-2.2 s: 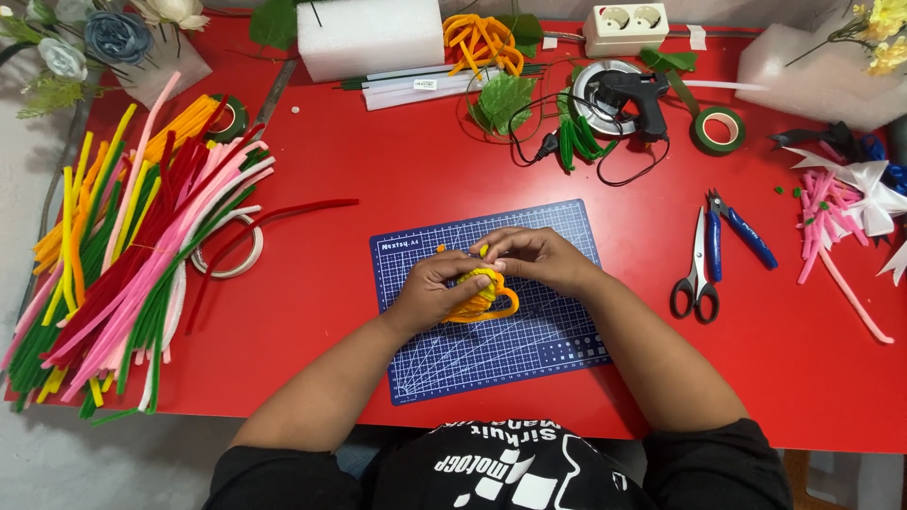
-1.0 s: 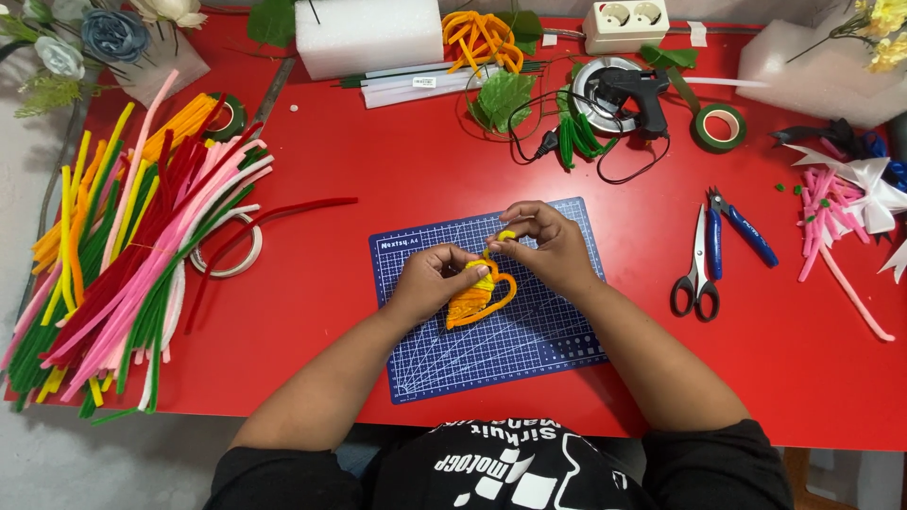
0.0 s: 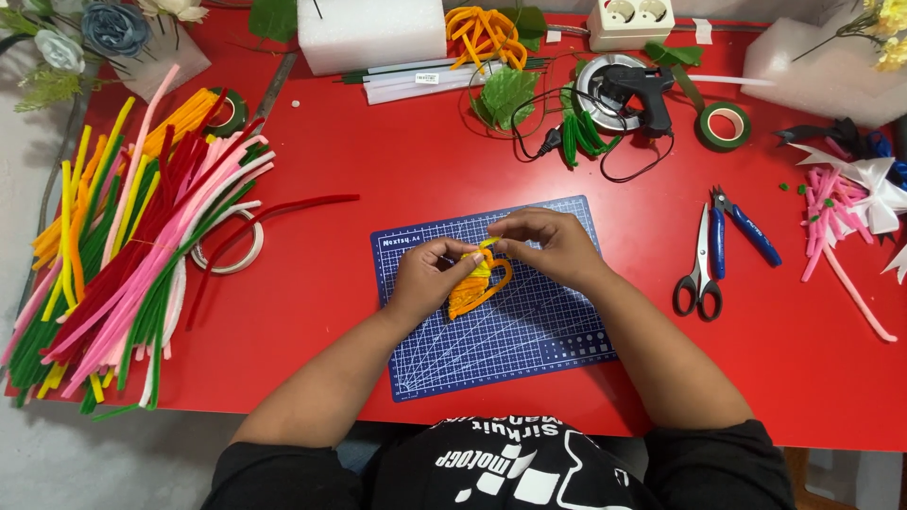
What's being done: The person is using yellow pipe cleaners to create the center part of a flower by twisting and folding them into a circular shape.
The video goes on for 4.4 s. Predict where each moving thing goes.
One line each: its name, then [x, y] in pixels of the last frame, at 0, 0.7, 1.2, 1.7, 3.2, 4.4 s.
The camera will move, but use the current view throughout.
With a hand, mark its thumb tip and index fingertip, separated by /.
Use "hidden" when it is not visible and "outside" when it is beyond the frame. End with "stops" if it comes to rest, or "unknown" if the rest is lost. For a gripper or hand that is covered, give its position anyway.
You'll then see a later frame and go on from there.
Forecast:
right hand: [498, 247]/[492, 229] [491, 257]/[484, 256] [487, 247]/[493, 242] [494, 256]/[499, 250] [501, 265]/[521, 258] [495, 269]/[489, 257]

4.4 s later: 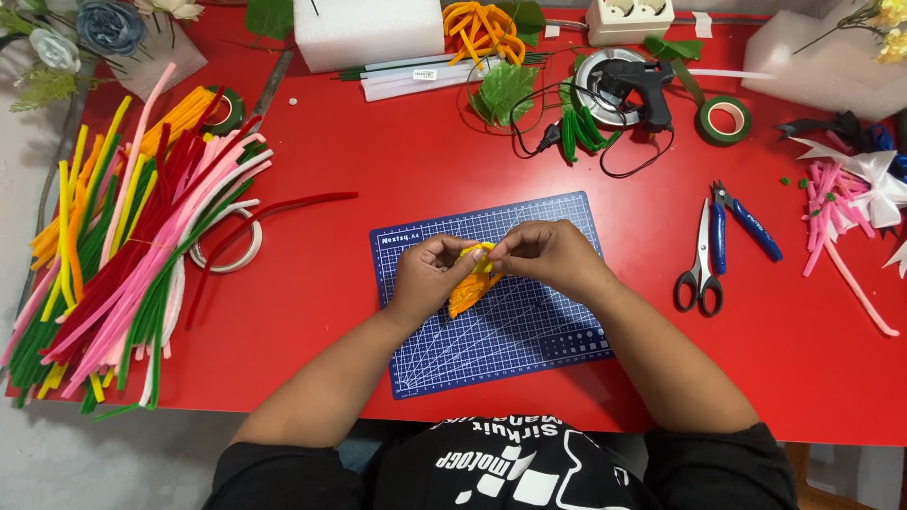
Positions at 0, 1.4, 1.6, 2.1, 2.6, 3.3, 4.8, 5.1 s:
left hand: [480, 251]/[476, 242] [476, 259]/[476, 246] [476, 258]/[476, 245] [474, 254]/[474, 241] [472, 252]/[469, 235] [468, 245]/[464, 228] [478, 256]/[474, 241] [477, 252]/[473, 240]
right hand: [494, 267]/[488, 255] [490, 268]/[486, 268] [491, 267]/[488, 267] [491, 268]/[482, 270] [484, 267]/[488, 267] [484, 257]/[483, 242] [485, 252]/[474, 242] [484, 253]/[482, 243]

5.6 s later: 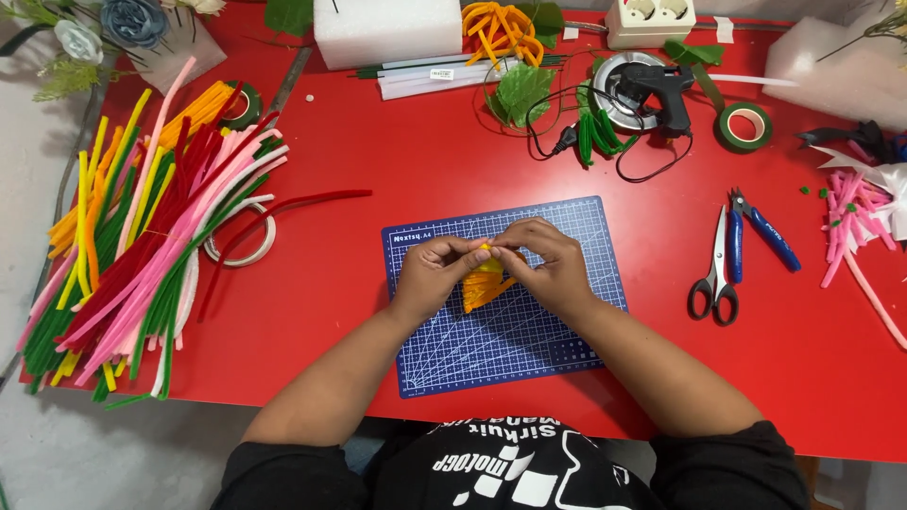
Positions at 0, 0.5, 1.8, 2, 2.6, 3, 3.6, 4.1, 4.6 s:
orange and yellow woven pipe cleaner piece: [485, 282] [481, 282] [477, 284] [480, 270] [477, 268] [484, 281] [493, 279] [484, 274] [477, 255]
left hand: [490, 252]/[487, 241] [490, 249]/[489, 239] [489, 248]/[485, 238] [483, 236]/[480, 228] [480, 238]/[474, 223] [495, 260]/[488, 246] [496, 260]/[497, 244] [480, 246]/[481, 226] [472, 231]/[462, 211]
right hand: [493, 250]/[490, 241] [495, 249]/[496, 245] [491, 249]/[490, 241] [496, 231]/[486, 227] [500, 232]/[486, 225] [491, 247]/[517, 234] [498, 246]/[504, 237] [492, 246]/[487, 241] [507, 227]/[499, 208]

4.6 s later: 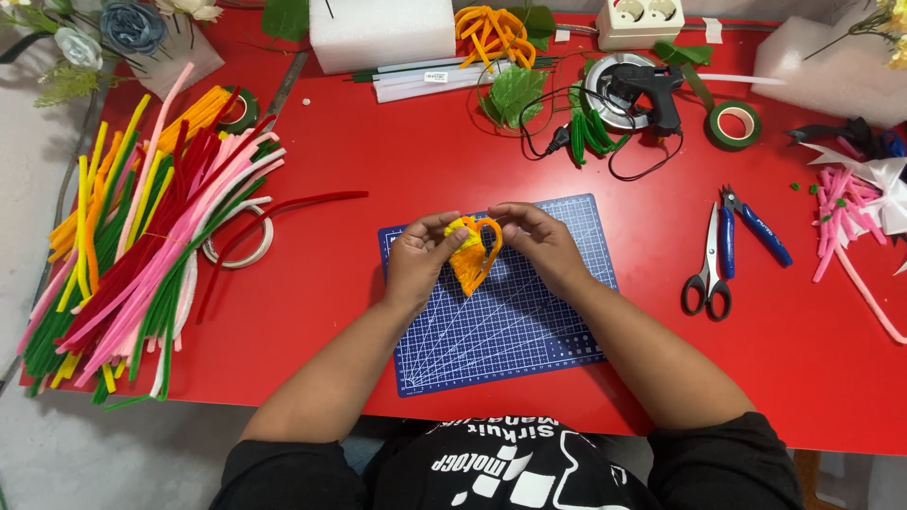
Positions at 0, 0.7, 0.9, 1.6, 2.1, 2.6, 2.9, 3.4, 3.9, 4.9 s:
orange and yellow woven pipe cleaner piece: [473, 254] [483, 240] [482, 242] [486, 233] [483, 251] [483, 235] [475, 238] [459, 223] [462, 234] [485, 269]
left hand: [467, 230]/[458, 211] [470, 230]/[466, 210] [466, 226]/[465, 212] [478, 244]/[471, 216] [478, 245]/[476, 233] [475, 231]/[468, 214] [465, 225]/[461, 216] [467, 225]/[458, 212] [471, 233]/[464, 211] [475, 243]/[475, 239]
right hand: [502, 226]/[494, 207] [501, 222]/[505, 214] [496, 227]/[496, 213] [511, 215]/[508, 204] [490, 239]/[489, 231] [498, 223]/[493, 217] [489, 238]/[488, 223] [499, 226]/[493, 210] [498, 225]/[486, 216] [494, 234]/[501, 219]

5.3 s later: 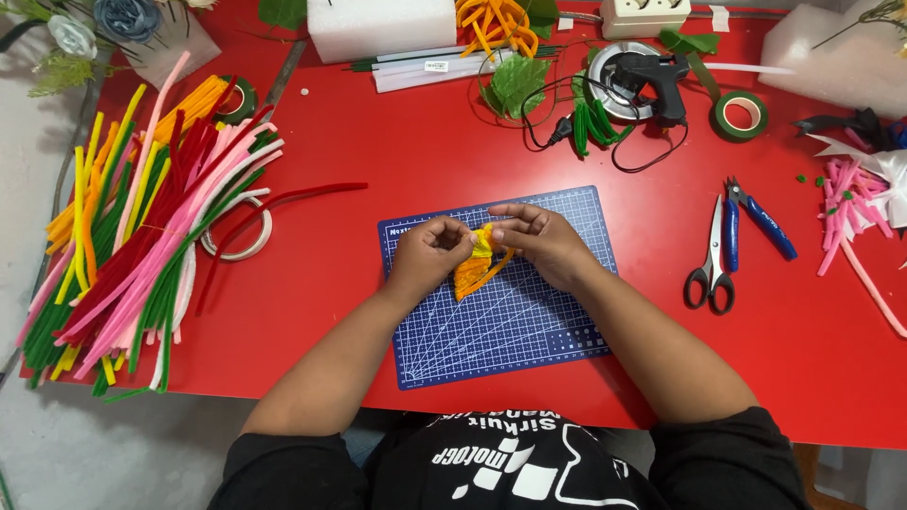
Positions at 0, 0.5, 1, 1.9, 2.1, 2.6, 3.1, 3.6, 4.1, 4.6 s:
left hand: [476, 240]/[473, 235] [477, 232]/[478, 225] [483, 239]/[483, 233] [473, 228]/[476, 221] [473, 223]/[474, 213] [486, 244]/[484, 234] [487, 249]/[485, 239] [483, 242]/[479, 234] [483, 241]/[478, 230] [484, 248]/[482, 238]
right hand: [495, 236]/[493, 213] [487, 238]/[489, 220] [491, 238]/[491, 233] [504, 226]/[487, 226] [499, 240]/[490, 222] [497, 239]/[497, 221] [496, 241]/[487, 232] [494, 244]/[488, 222] [496, 238]/[486, 223] [497, 239]/[493, 229]

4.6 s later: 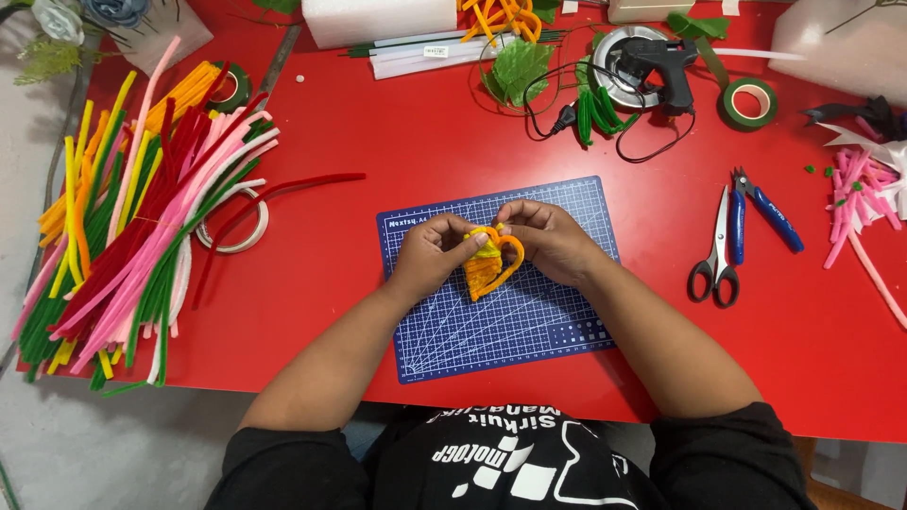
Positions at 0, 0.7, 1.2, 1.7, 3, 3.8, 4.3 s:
orange and yellow woven pipe cleaner piece: [489, 262] [486, 272] [491, 264] [488, 261] [474, 266] [477, 274] [476, 247]
right hand: [498, 231]/[494, 221] [500, 241]/[495, 225] [499, 236]/[493, 227] [510, 218]/[501, 208] [494, 247]/[492, 230] [493, 255]/[499, 246] [503, 229]/[499, 217]

